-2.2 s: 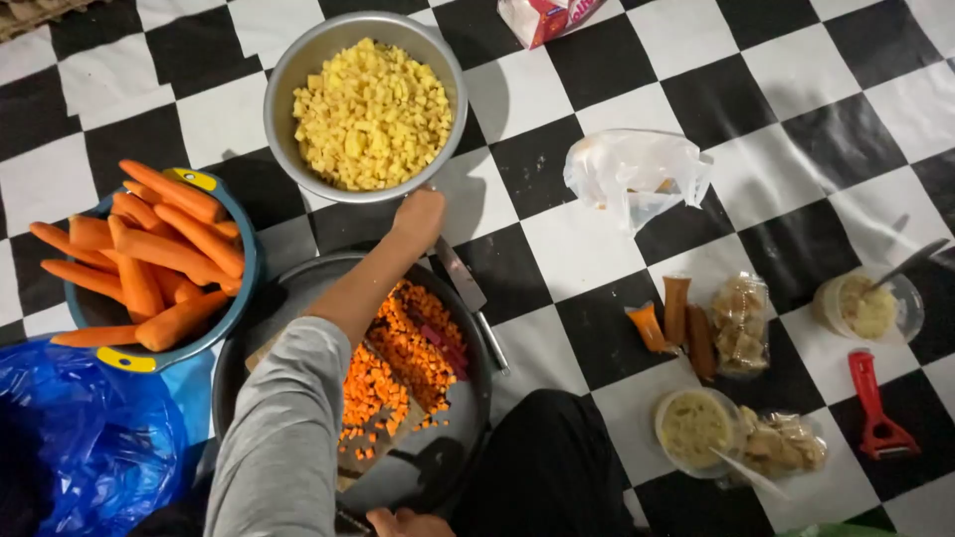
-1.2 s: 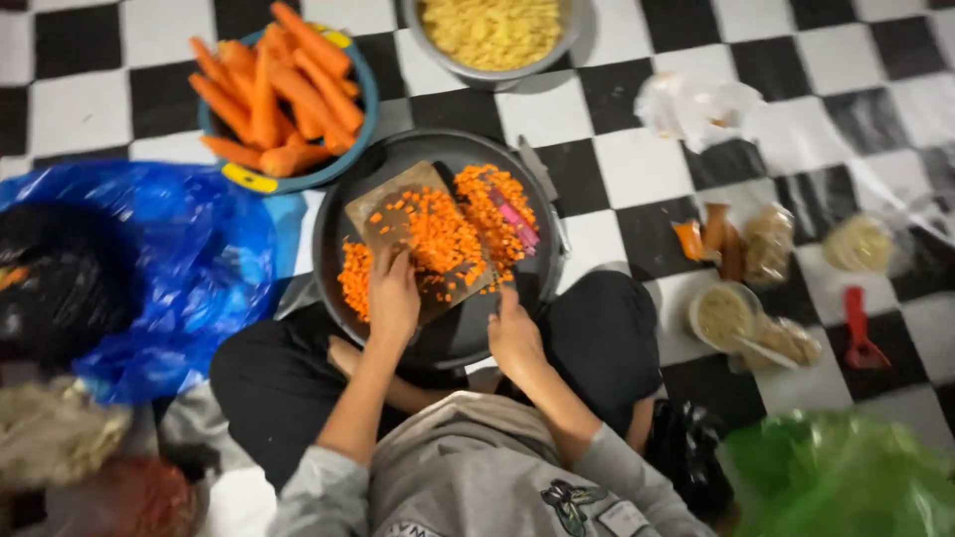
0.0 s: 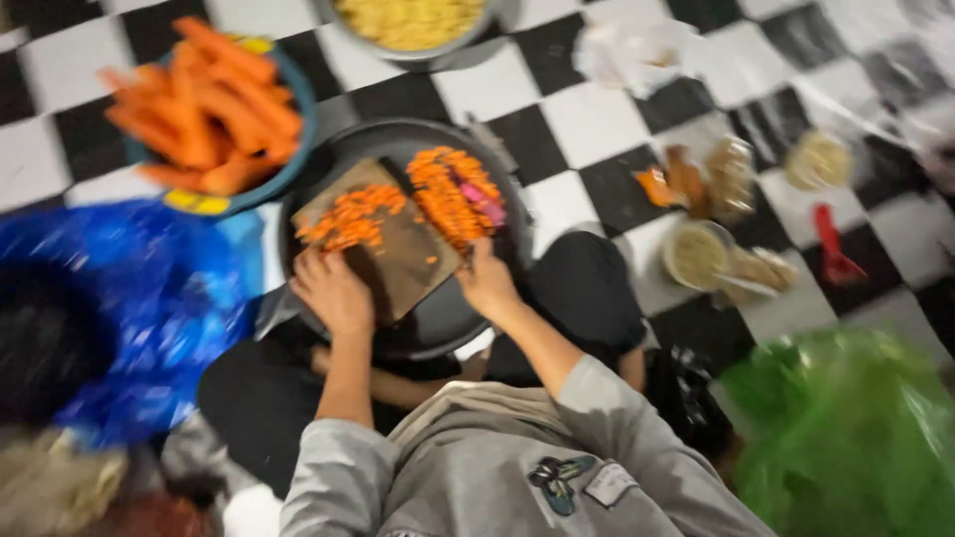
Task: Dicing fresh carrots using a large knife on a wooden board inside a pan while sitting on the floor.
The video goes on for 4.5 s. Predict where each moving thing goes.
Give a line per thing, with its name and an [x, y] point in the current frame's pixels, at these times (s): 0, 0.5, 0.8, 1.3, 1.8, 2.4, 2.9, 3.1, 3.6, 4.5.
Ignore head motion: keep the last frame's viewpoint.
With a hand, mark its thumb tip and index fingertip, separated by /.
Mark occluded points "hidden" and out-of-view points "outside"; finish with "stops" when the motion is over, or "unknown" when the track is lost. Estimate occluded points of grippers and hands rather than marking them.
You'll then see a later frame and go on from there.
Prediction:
large kitchen knife: [460, 231] [442, 240] [443, 238] [438, 239] [439, 243] [399, 272] [436, 239] [442, 241] [410, 263] [423, 262]
diced carrot pile: [354, 219] [354, 237] [354, 266] [285, 320] stops
left hand: [344, 260]/[336, 258] [377, 217]/[347, 200] [430, 244]/[417, 243] [297, 283]/[295, 273] [394, 241]/[345, 224] [371, 246]/[366, 244] [391, 248]/[384, 246] [399, 251]/[390, 245] [382, 247]/[373, 232] [339, 238]/[338, 231]
right hand: [463, 272]/[472, 251] [448, 287]/[455, 268] [447, 287]/[454, 268] [443, 287]/[449, 265] [440, 289]/[447, 269] [420, 310]/[420, 284] [450, 282]/[460, 256] [455, 287]/[464, 259] [438, 304]/[435, 271] [443, 296]/[436, 270]

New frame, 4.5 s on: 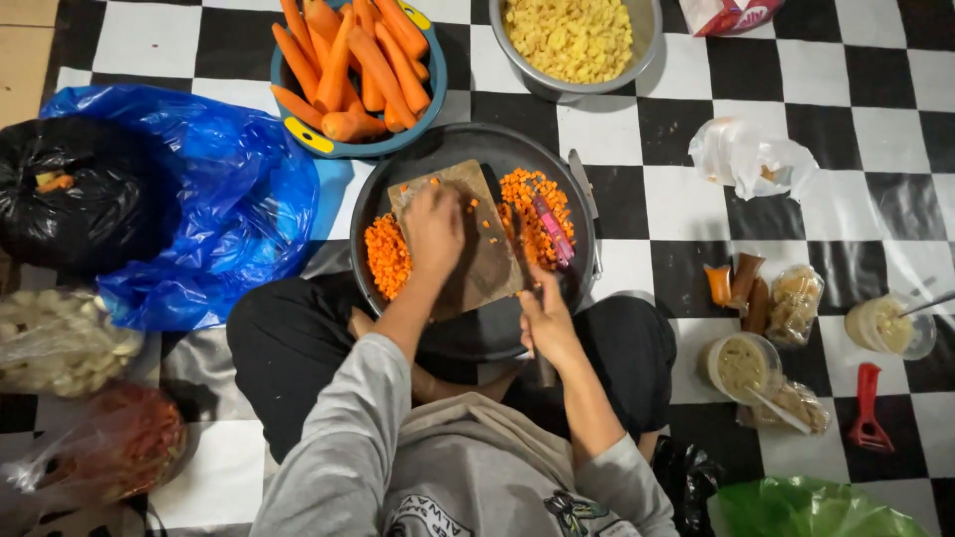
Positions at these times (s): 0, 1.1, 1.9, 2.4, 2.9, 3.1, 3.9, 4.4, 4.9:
large kitchen knife: [524, 257] [483, 253] [504, 273] [488, 269] [496, 287] [481, 277] [479, 286] [459, 270] [494, 280]
peeled carrot: [334, 64] [334, 64] [394, 58] [445, 249] [464, 270] stops
left hand: [455, 205]/[456, 199] [414, 205]/[406, 178] [359, 51]/[357, 39] [455, 259]/[445, 240] [476, 283]/[459, 254] [471, 287]/[457, 281] [470, 295]/[462, 288] [471, 285]/[460, 285] [473, 279]/[462, 282]
right hand: [530, 295]/[530, 269] [493, 306]/[494, 270] [517, 323]/[521, 300] [504, 314]/[502, 287] [504, 332]/[502, 303] [508, 344]/[501, 299] [523, 361]/[499, 315] [493, 341]/[476, 293] [542, 350]/[505, 304]

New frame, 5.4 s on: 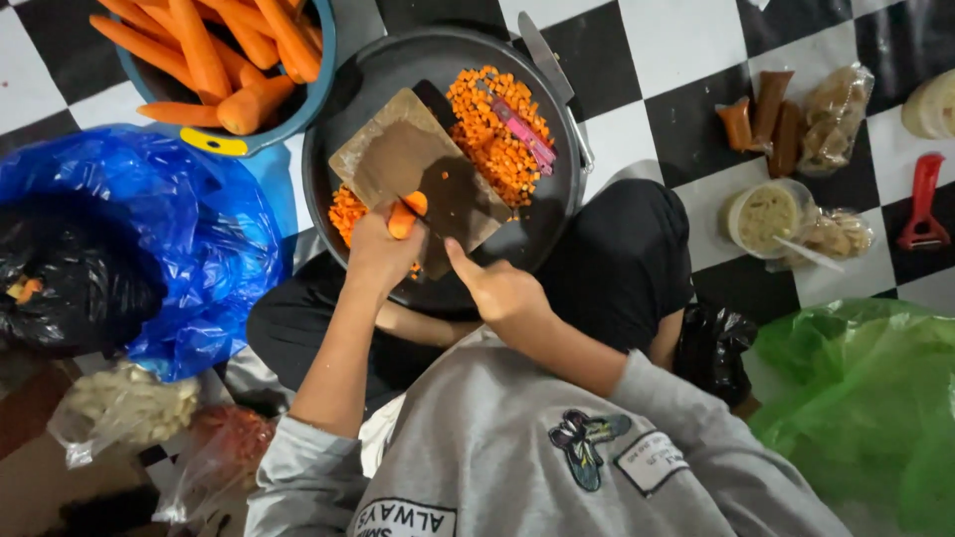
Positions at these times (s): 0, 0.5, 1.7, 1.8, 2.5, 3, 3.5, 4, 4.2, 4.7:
large kitchen knife: [428, 224] [437, 213] [419, 231] [415, 228] [415, 216] [410, 217] [423, 226] [413, 202] [430, 222] [423, 202]
peeled carrot: [406, 215] [403, 218] [405, 205] [403, 205] [406, 208] [407, 213] [408, 197] [406, 188] [409, 190] [416, 185]
left hand: [416, 222]/[412, 218] [413, 234]/[410, 218] [419, 226]/[405, 225] [412, 221]/[403, 218] [399, 231]/[402, 226] [409, 245]/[407, 236] [398, 179]/[389, 196] [390, 183]/[381, 186] [385, 185]/[390, 186] [401, 201]/[393, 189]
right hand: [489, 278]/[453, 245] [479, 259]/[454, 230] [492, 292]/[440, 255] [485, 290]/[436, 250] [475, 277]/[437, 232] [469, 272]/[433, 234] [485, 285]/[443, 243] [462, 254]/[428, 214] [487, 285]/[454, 241] [470, 255]/[444, 216]

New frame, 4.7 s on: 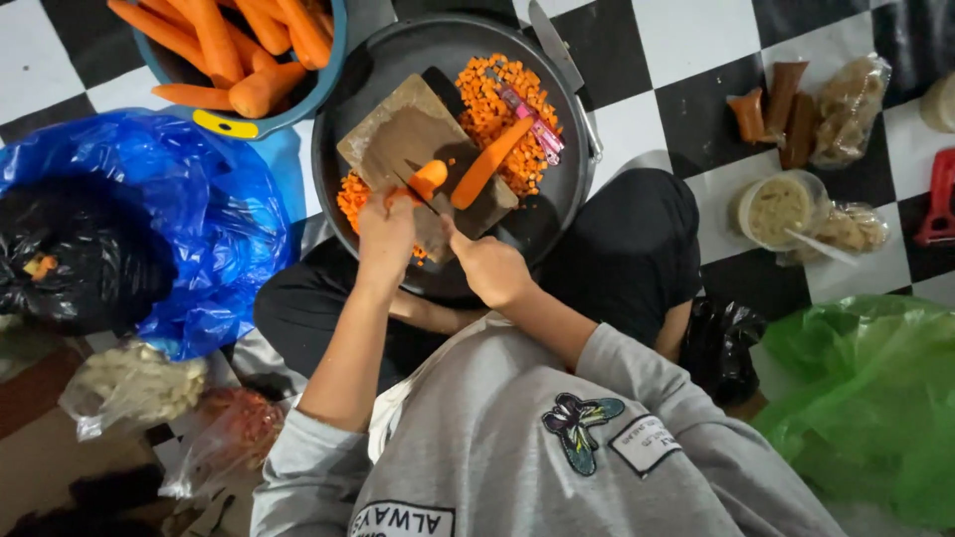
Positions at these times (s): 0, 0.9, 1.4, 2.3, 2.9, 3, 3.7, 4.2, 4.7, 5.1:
large kitchen knife: [424, 200] [410, 211] [414, 226] [462, 251] stops
small pink-handled knife: [531, 121] [531, 121] [531, 121] [535, 127] [434, 233] [433, 242] [405, 259] [412, 256] [412, 249] [419, 229]
peeled carrot: [418, 183] [385, 201] [390, 216] [378, 226] [395, 217] [396, 221] [397, 222] [403, 217] [403, 215] [401, 230]
left hand: [403, 199]/[396, 187] [375, 201]/[377, 196] [380, 239]/[389, 212] [354, 207]/[359, 214] [357, 215]/[377, 208] [348, 226]/[391, 211] [367, 189]/[391, 189] [367, 217]/[406, 208] [372, 197]/[393, 200] [368, 204]/[396, 200]
right hand: [473, 254]/[447, 215] [463, 242]/[439, 205] [449, 233]/[455, 204] [535, 140]/[535, 145] [455, 254]/[452, 228] [455, 262]/[446, 238] [424, 271]/[428, 273] [429, 263]/[436, 262] [426, 247]/[439, 257] [437, 255]/[437, 230]

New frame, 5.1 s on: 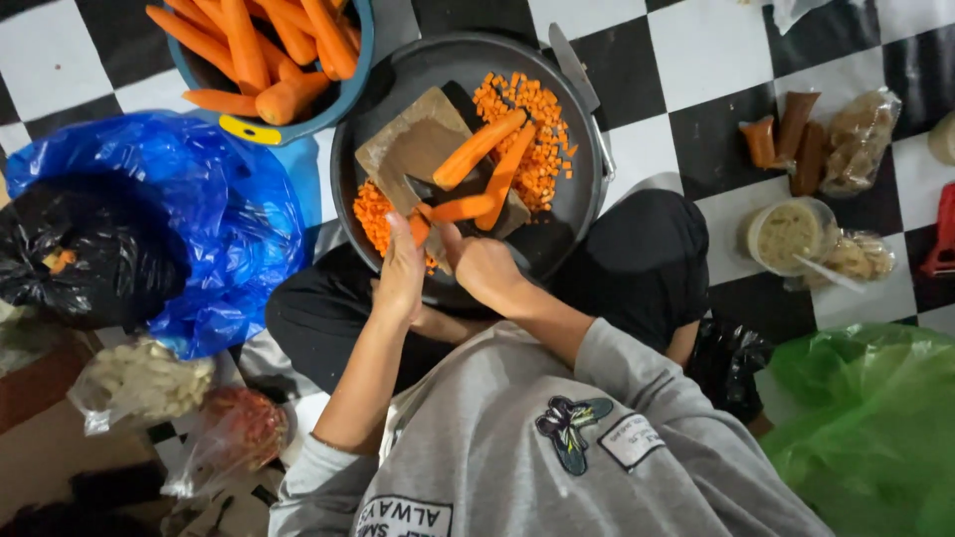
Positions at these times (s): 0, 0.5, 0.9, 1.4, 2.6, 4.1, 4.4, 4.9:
large kitchen knife: [503, 242] [503, 242] [503, 242] [503, 242] [503, 242] [421, 214] [371, 230] [371, 218]
small pink-handled knife: [434, 228] [430, 221] [432, 213] [432, 208] [444, 215] [538, 168] stops
peeled carrot: [418, 227] [418, 218] [422, 220] [417, 221] [340, 194] [391, 169] stops
left hand: [389, 199]/[413, 198] [400, 203]/[409, 210] [401, 187]/[409, 197] [450, 226]/[394, 201] [341, 194]/[330, 178] [433, 187]/[413, 186] [421, 181]/[429, 186] [421, 190]/[425, 186]
right hand: [448, 256]/[449, 231] [445, 252]/[446, 249] [453, 244]/[447, 234] [445, 242]/[448, 238] [447, 242]/[453, 243] [495, 245]/[507, 222] [471, 257]/[459, 217] [478, 247]/[462, 207]

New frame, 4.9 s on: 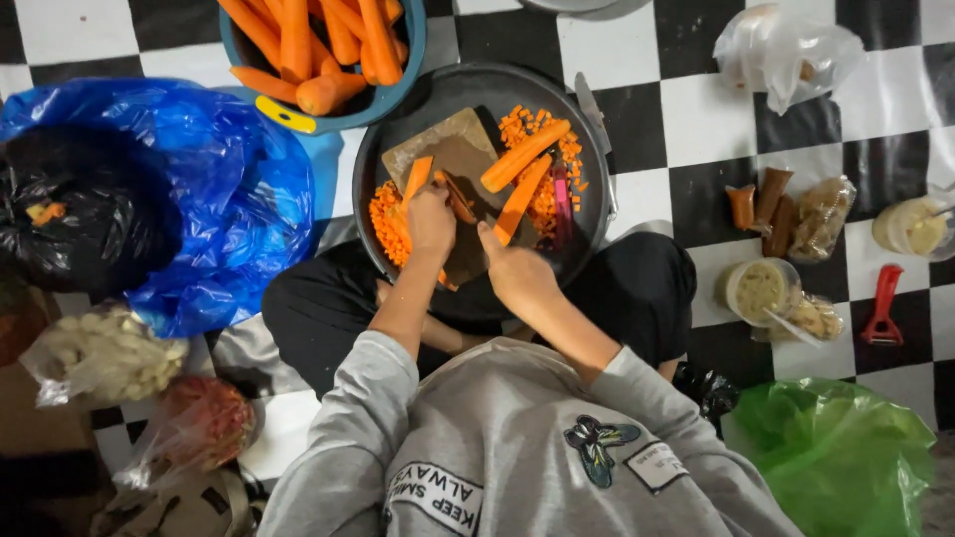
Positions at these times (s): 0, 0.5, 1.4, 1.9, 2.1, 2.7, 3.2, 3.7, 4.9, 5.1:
large kitchen knife: [469, 207] [492, 248] [491, 255] [474, 228] [461, 208] [457, 198] [458, 208] [462, 224] [482, 214] [476, 203]
peeled carrot: [416, 179] [416, 179] [421, 170] [428, 184] [437, 191] [441, 190] stops
left hand: [444, 205]/[448, 202] [444, 202]/[444, 216] [439, 193]/[441, 193] [433, 191]/[417, 185] [427, 187]/[421, 176] [425, 190]/[432, 177] [424, 191]/[428, 177] [424, 189]/[423, 197] [447, 203]/[433, 179] [445, 206]/[434, 191]
right hand: [499, 264]/[487, 225] [530, 306]/[518, 270] [522, 314]/[514, 275] [496, 280]/[490, 246] [488, 270]/[483, 237] [482, 260]/[469, 217] [485, 271]/[476, 233] [488, 279]/[478, 240] [511, 277]/[504, 241] [514, 261]/[499, 228]

